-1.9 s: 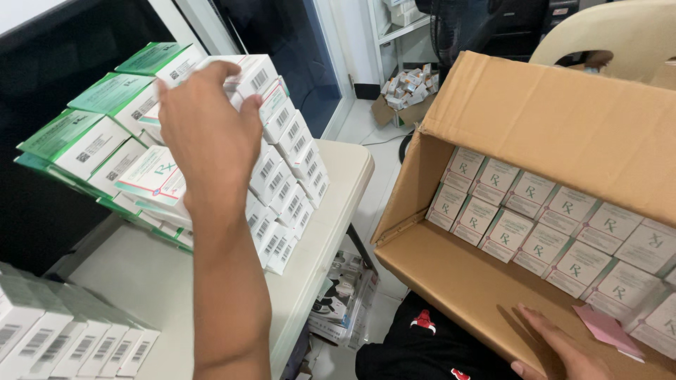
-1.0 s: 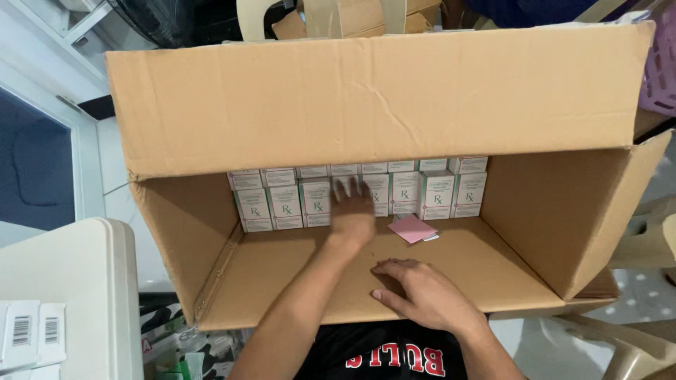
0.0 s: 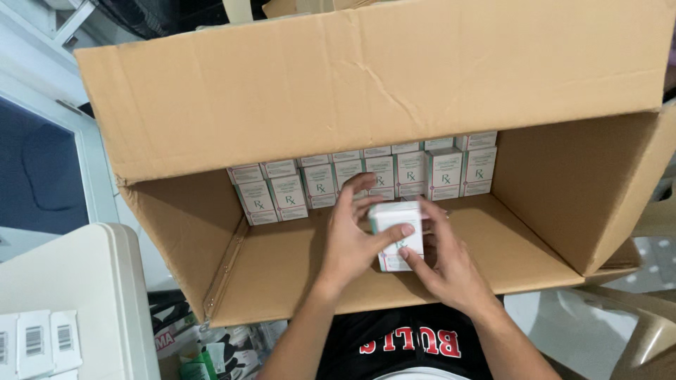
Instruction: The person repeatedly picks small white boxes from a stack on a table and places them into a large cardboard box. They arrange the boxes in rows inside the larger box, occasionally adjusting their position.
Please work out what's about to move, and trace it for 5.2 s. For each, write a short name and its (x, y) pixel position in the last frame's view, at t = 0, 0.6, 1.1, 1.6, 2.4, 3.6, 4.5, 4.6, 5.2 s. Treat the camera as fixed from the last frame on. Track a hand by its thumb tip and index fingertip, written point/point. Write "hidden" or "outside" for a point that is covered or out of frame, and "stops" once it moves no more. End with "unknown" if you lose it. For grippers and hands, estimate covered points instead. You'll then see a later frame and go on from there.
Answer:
white Rx medicine box: (398, 235) (394, 241) (395, 250) (390, 244) (396, 245) (404, 236) (397, 245) stops
left hand: (412, 231)/(373, 174) (393, 261)/(390, 214) (412, 276)/(391, 224) (405, 257)/(386, 218) (414, 267)/(403, 223) (420, 259)/(390, 215) (414, 261)/(403, 221) (410, 260)/(399, 220) (411, 262)/(391, 223)
right hand: (404, 251)/(419, 200) (422, 239)/(422, 222) (424, 242)/(419, 220) (430, 247)/(414, 238) (412, 261)/(407, 254) (437, 229)/(429, 236) (422, 237)/(419, 240) (422, 238)/(421, 240) (407, 260)/(411, 257)

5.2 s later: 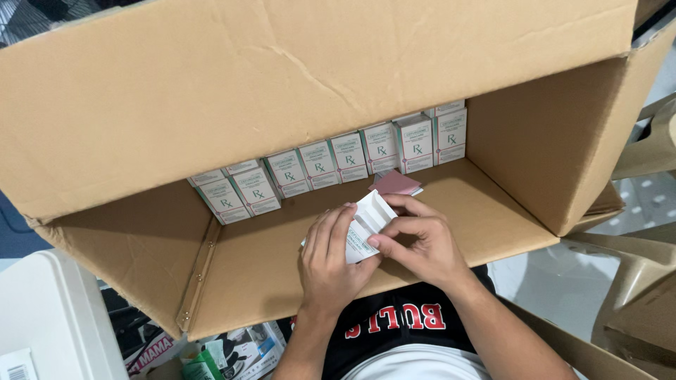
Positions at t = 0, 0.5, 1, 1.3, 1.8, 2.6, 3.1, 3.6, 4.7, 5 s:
left hand: (378, 244)/(351, 207) (382, 248)/(346, 217) (383, 248)/(351, 223) (384, 247)/(352, 222) (379, 243)/(353, 220) (379, 245)/(357, 221) (378, 244)/(354, 218) (378, 248)/(361, 220) (377, 249)/(359, 227) (372, 243)/(346, 223)
right hand: (373, 243)/(379, 239) (379, 249)/(380, 244) (377, 250)/(385, 248) (376, 247)/(384, 224) (379, 245)/(375, 219) (382, 243)/(380, 218) (382, 245)/(378, 220) (384, 239)/(386, 232) (384, 245)/(379, 231) (372, 261)/(363, 233)

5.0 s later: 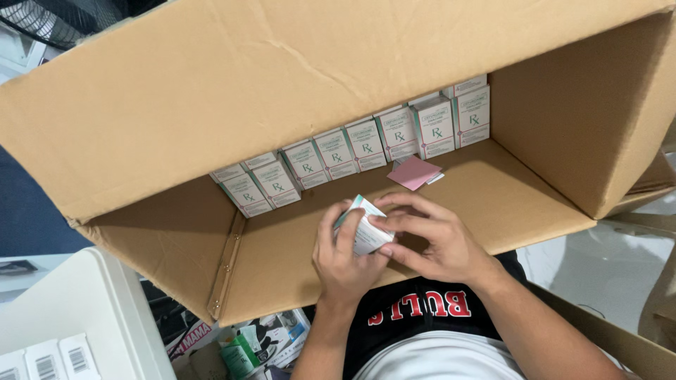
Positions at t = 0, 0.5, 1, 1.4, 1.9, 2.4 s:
white Rx medicine box: (362, 227) (385, 227) (392, 235) hidden hidden outside
left hand: (387, 232)/(359, 212) (401, 248)/(354, 193) (386, 319)/(349, 228) unknown
right hand: (386, 250)/(376, 221) (416, 199)/(408, 182) (414, 180)/(412, 174) (405, 167)/(396, 164) (396, 173)/(387, 169) (401, 180)/(391, 174)

